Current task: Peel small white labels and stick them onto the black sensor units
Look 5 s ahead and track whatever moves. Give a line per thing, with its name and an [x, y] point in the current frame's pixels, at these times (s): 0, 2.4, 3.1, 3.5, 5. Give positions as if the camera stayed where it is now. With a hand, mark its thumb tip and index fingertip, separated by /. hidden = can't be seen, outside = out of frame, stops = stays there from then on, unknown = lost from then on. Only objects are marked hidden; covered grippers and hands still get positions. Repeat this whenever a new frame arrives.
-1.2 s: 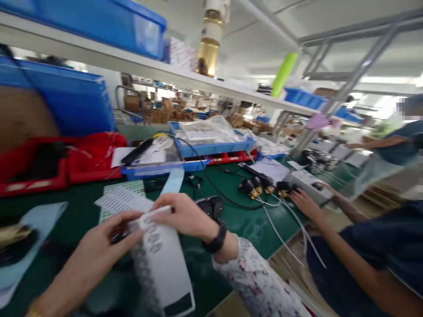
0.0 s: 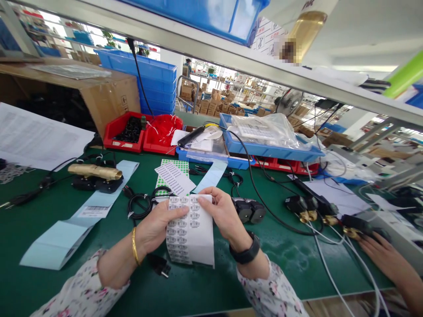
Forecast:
white sheet of small printed labels: [190, 232] [180, 176] stops
black sensor unit: hidden hidden [200, 214] [200, 215] [193, 206]
small white label: hidden hidden [206, 203] [241, 208] [192, 212]
left hand: [192, 208]/[196, 200] [164, 187]/[196, 185] [184, 200]/[193, 190] [198, 217]/[201, 197] [194, 195]/[190, 182]
right hand: [198, 197]/[199, 195] [216, 186]/[213, 179] [217, 192]/[216, 196] [247, 205]/[244, 206] [198, 212]/[196, 206]

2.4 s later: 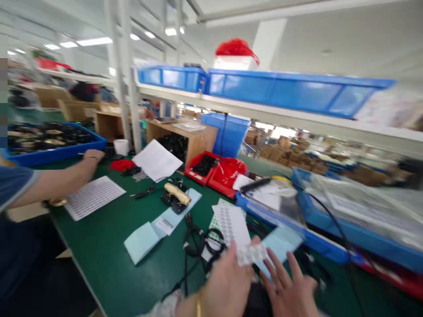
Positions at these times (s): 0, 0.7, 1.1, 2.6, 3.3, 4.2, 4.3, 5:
black sensor unit: hidden [270, 305] [261, 303] [251, 281] hidden [247, 314] stops
black sensor unit: hidden hidden [286, 311] [286, 311] [286, 311] [271, 288] [269, 288] outside
small white label: hidden [274, 291] outside [247, 291] hidden outside stops
small white label: hidden hidden hidden hidden outside [271, 290] [270, 292] hidden
left hand: [238, 242]/[268, 256] [250, 267]/[262, 261] [257, 305]/[264, 274] [257, 266]/[250, 243] [289, 299]/[301, 277] [287, 272]/[283, 283] [287, 271]/[282, 285] outside/[299, 298]
right hand: [294, 272]/[286, 258] [298, 286]/[294, 289] outside [259, 295]/[257, 284] outside [282, 287]/[276, 288] [282, 289]/[275, 289] outside/[303, 315]

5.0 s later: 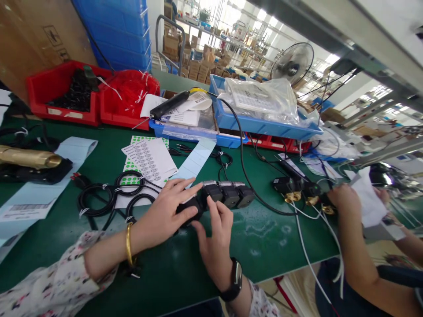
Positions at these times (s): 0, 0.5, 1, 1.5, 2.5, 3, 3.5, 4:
black sensor unit: [211, 195] [214, 195] [210, 184] [207, 184] [211, 192] [210, 194] stops
black sensor unit: [229, 196] [229, 196] hidden hidden hidden hidden [229, 191] [227, 183]
small white label: hidden [245, 206] [223, 185] [208, 192] [211, 197] [210, 201] [210, 205] [210, 205]
small white label: hidden hidden hidden hidden hidden [238, 206] [272, 206] [228, 188]
left hand: [198, 207]/[205, 189] [216, 199]/[221, 177] [217, 175]/[216, 175] [218, 175]/[216, 176] [214, 183]/[215, 179] [241, 205]/[245, 173] [237, 185]/[239, 180] [238, 171]/[238, 176]
right hand: [200, 219]/[206, 199] [245, 206]/[245, 207] [230, 192]/[227, 192] [215, 188]/[210, 192] [216, 196]/[221, 181] [247, 206]/[245, 206] [273, 206]/[273, 204] [234, 187]/[230, 188]

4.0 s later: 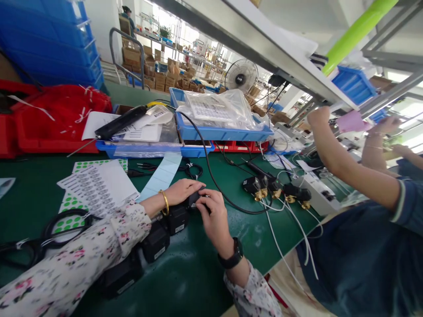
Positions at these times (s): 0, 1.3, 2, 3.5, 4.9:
white sheet of small printed labels: [112, 186] [112, 186] [109, 189] [81, 240] [67, 252]
black sensor unit: [194, 199] [196, 216] stops
small white label: [196, 204] [197, 226] stops
left hand: [203, 185]/[206, 188] [127, 206]/[123, 219] [86, 191]/[86, 177] [70, 183]/[89, 179] [80, 188]/[79, 194]
right hand: [201, 203]/[196, 206] [189, 172]/[186, 169] [116, 179]/[125, 169] [72, 181]/[95, 178] [95, 182]/[101, 183]

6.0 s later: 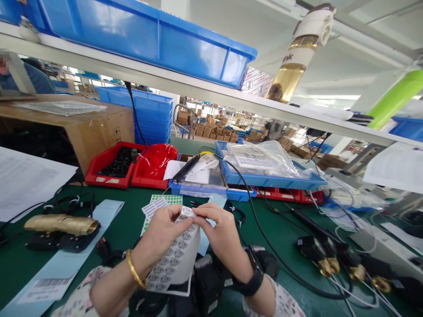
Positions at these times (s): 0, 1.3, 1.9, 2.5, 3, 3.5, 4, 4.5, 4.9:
white sheet of small printed labels: [175, 254] [196, 225] stops
black sensor unit: [182, 305] [182, 305] [182, 305] [182, 305] [182, 305] [182, 305] outside outside outside
black sensor unit: [208, 284] [208, 284] [208, 284] [208, 284] [208, 284] [208, 284] [205, 289] [217, 294] [217, 314]
black sensor unit: [225, 274] [225, 274] [225, 274] [225, 274] [225, 274] [225, 274] [232, 277] [238, 281] [235, 282]
black sensor unit: [246, 270] [246, 270] [246, 270] [246, 270] [246, 270] [246, 270] [246, 270] [250, 267] [239, 259]
black sensor unit: [267, 263] [286, 262] [270, 243] [267, 245] [273, 270] [271, 277] [275, 285] [262, 265] [245, 245]
small white label: [212, 306] [212, 306] [212, 306] [212, 306] [212, 306] [212, 306] [219, 312] outside hidden
small white label: [192, 214] [335, 316] [296, 279] [268, 251] [274, 278] [277, 289] [280, 302] hidden hidden
left hand: [197, 218]/[189, 222] [282, 248]/[280, 251] [275, 232]/[265, 246] [275, 234]/[271, 246] [278, 257]/[269, 246] outside/[186, 252] outside/[212, 288] outside/[223, 283] outside/[233, 299]
right hand: [194, 215]/[190, 214] [336, 316]/[328, 316] [269, 247]/[265, 250] [273, 255]/[263, 249] [267, 275]/[273, 253] [258, 281]/[257, 253] [218, 299]/[212, 288] [253, 261]/[256, 254] [238, 252]/[238, 248]

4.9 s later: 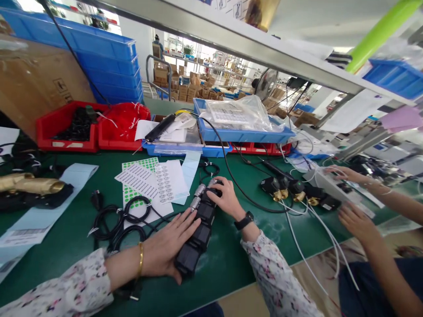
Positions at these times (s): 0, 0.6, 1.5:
black sensor unit: [215, 187] [206, 170] hidden
left hand: [184, 286]/[201, 221] [253, 247]/[232, 202] [142, 180]/[133, 180]
right hand: [209, 192]/[210, 190] [204, 177]/[209, 162] [204, 178]/[205, 167]

